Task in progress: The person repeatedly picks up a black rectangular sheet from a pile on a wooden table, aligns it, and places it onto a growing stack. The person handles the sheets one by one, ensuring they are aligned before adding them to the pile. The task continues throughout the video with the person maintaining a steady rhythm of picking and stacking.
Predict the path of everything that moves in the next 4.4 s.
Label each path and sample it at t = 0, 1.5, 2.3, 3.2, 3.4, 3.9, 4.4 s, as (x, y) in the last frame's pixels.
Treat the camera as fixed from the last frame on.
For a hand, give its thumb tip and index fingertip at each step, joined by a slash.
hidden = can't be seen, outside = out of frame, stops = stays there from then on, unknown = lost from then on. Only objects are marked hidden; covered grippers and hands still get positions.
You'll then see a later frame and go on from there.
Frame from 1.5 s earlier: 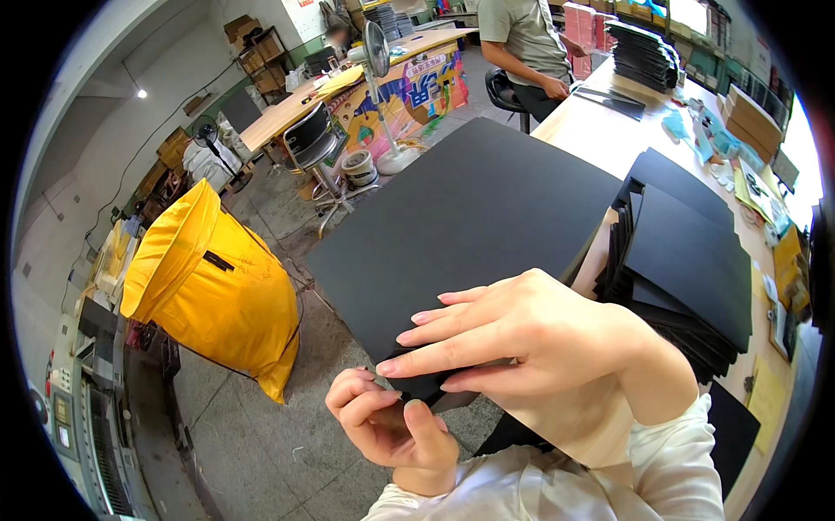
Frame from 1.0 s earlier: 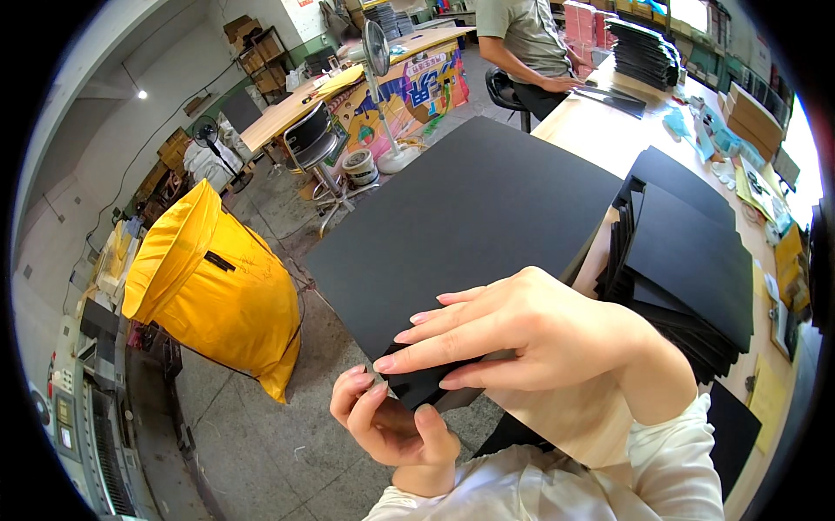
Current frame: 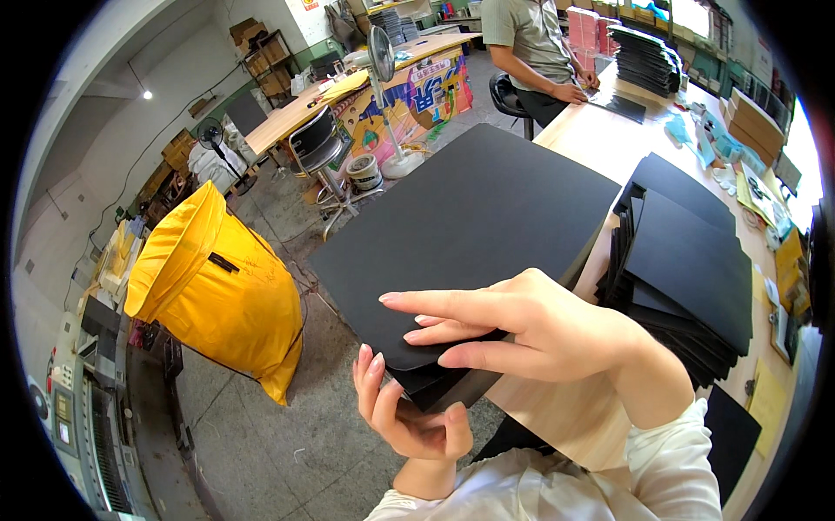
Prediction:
black rectangular sheet: (462, 234) hidden (742, 445) (745, 437) stops
black rectangular sheet: hidden (593, 337) (593, 337) (425, 269) (421, 262) (421, 262) (419, 239)
left hand: (461, 410)/(390, 377) (684, 466)/(697, 453) (664, 475)/(686, 460) (457, 416)/(410, 375) (463, 418)/(413, 379) (457, 427)/(410, 390) (445, 426)/(386, 363)

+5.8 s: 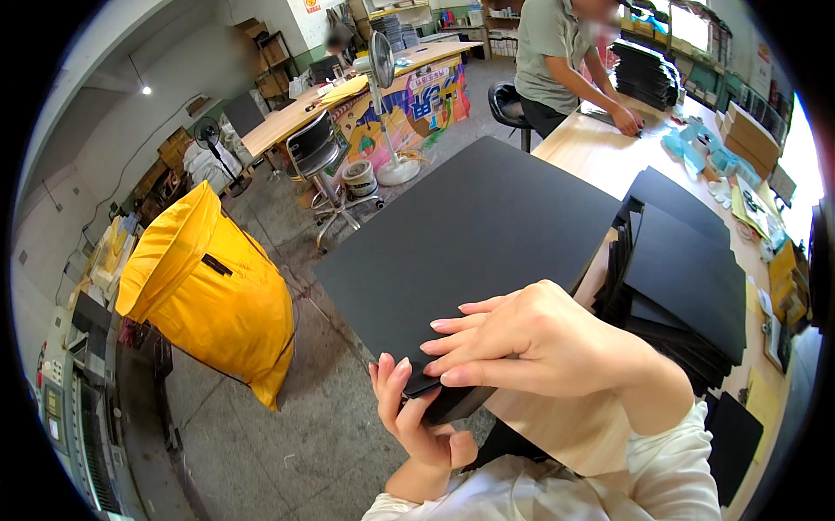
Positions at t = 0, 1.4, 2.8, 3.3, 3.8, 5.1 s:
black rectangular sheet: (463, 237) (737, 458) (734, 451) stops
black rectangular sheet: hidden (503, 247) (458, 253) (458, 244) (459, 239) (462, 235)
left hand: (468, 431)/(428, 386) (668, 492)/(686, 477) (441, 423)/(404, 384) (468, 426)/(403, 381) (479, 427)/(411, 393) (484, 421)/(406, 392)
right hand: (457, 380)/(447, 368) (701, 486)/(707, 474) (457, 398)/(437, 378) (448, 384)/(434, 376) (449, 391)/(434, 377) (452, 390)/(432, 376)

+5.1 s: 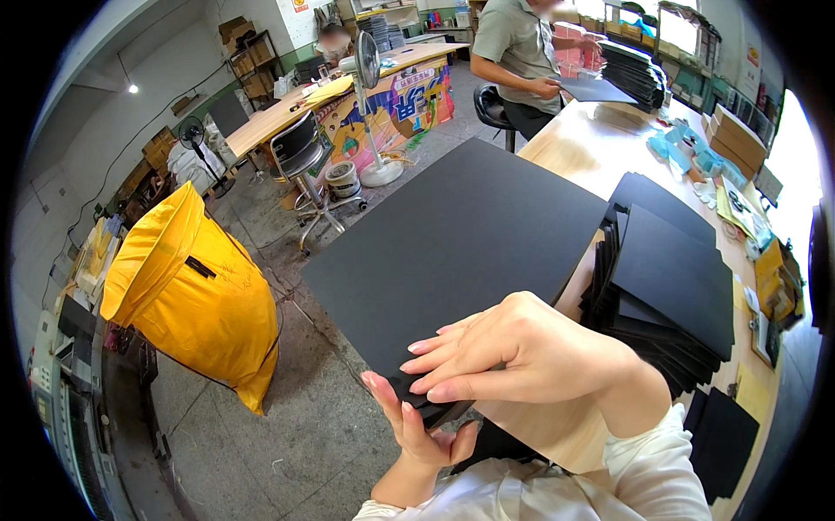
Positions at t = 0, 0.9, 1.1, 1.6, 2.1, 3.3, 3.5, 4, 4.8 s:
black rectangular sheet: (689, 429) (689, 429) (689, 429) (689, 429) (689, 429) (689, 429) (695, 408) hidden hidden
black rectangular sheet: (451, 238) (460, 249) (475, 238) (763, 271) hidden (729, 455) (722, 455) (704, 457) (717, 463)
left hand: (477, 425)/(398, 399) (478, 416)/(392, 387) (471, 447)/(426, 420) (525, 387)/(507, 356) (394, 286)/(388, 254) (699, 435)/(690, 400) (697, 423)/(688, 387) (695, 419)/(686, 384) (697, 440)/(713, 407)
right hand: (446, 395)/(425, 382) (448, 382)/(422, 364) (487, 347)/(472, 330) unknown

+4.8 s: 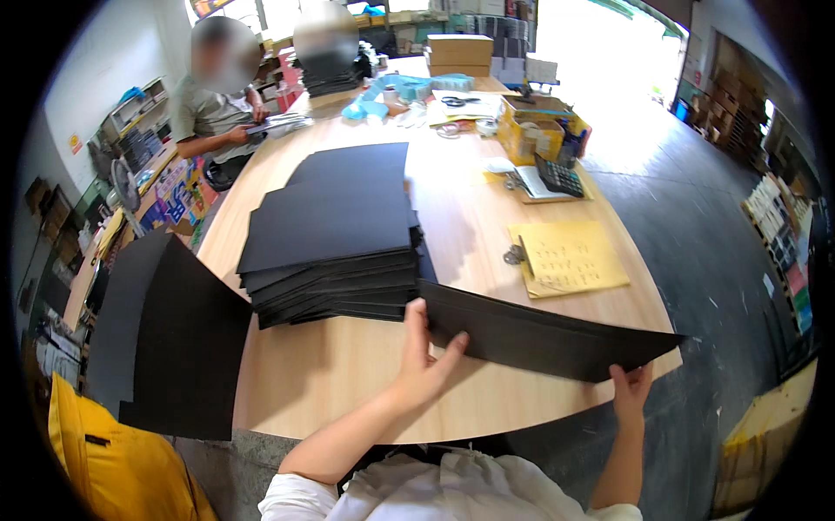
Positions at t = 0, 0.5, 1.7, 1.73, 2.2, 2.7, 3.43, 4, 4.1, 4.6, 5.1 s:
black rectangular sheet: (541, 339) (522, 308) (324, 220) stops
black rectangular sheet: (124, 313) (124, 313) (124, 313) (124, 313) (124, 313) (120, 335) (117, 332) (114, 326) (112, 324) (112, 316) (112, 316)
left hand: (463, 340)/(440, 300) (428, 339)/(400, 284) (296, 225)/(283, 194) (304, 230)/(294, 203) (251, 319)/(231, 293) (124, 427)/(105, 398) (127, 426)/(130, 406) (125, 428)/(124, 403) (129, 435)/(117, 404) (141, 439)/(114, 413) (144, 436)/(114, 415)
right hand: (611, 372)/(637, 340) (592, 346)/(617, 309) (340, 213)/(334, 174) (338, 222)/(333, 189) (331, 229)/(324, 194) (151, 388)/(119, 374) (143, 412)/(118, 388) (131, 408)/(116, 386) (125, 404)/(116, 384) (116, 395)/(117, 385) (117, 397)/(117, 384)

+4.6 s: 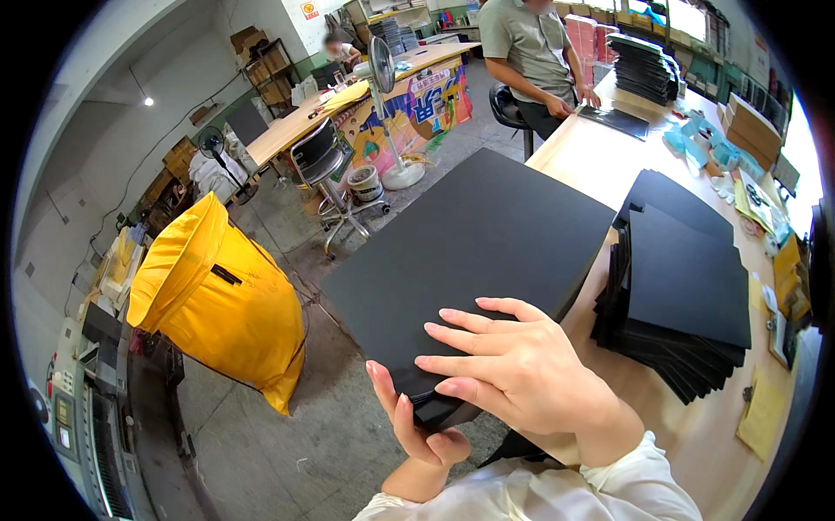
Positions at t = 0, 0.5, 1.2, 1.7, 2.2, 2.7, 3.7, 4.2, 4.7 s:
black rectangular sheet: (467, 254) (468, 253) (471, 252) (473, 252) (476, 250) (477, 262) hidden (730, 460) (735, 449)
left hand: (426, 436)/(397, 392) (435, 434)/(400, 398) (444, 430)/(392, 400) (444, 428)/(393, 403) (443, 426)/(395, 404) (453, 427)/(422, 396) (602, 401)/(612, 391) (653, 431)/(662, 424) (529, 484)/(532, 481)

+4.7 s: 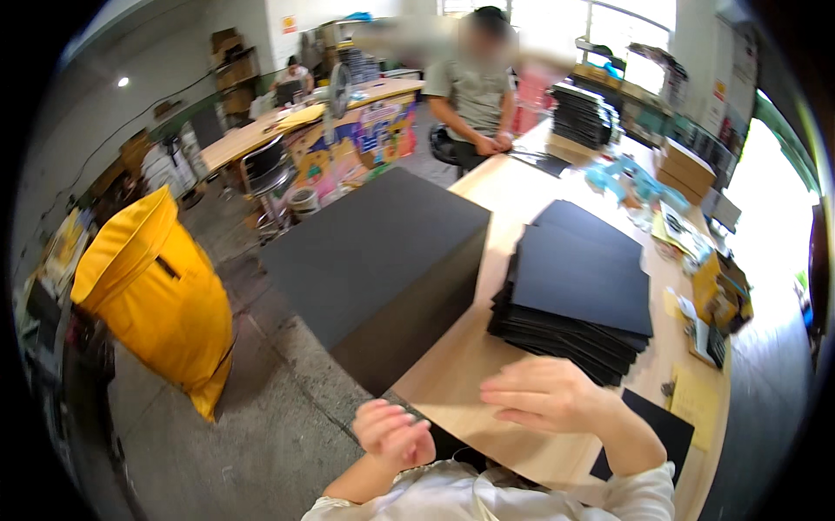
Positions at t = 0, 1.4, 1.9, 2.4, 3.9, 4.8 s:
black rectangular sheet: (372, 247) (361, 241) (364, 240) (365, 241) (707, 327) (667, 436)
left hand: (421, 431)/(422, 424) (369, 369)/(316, 332) (375, 367)/(319, 333) (377, 366)/(317, 333) (563, 438)/(574, 422) (581, 450)/(604, 434)
right hand: (501, 415)/(491, 397) (346, 330)/(327, 319) (343, 327)/(329, 321) unknown

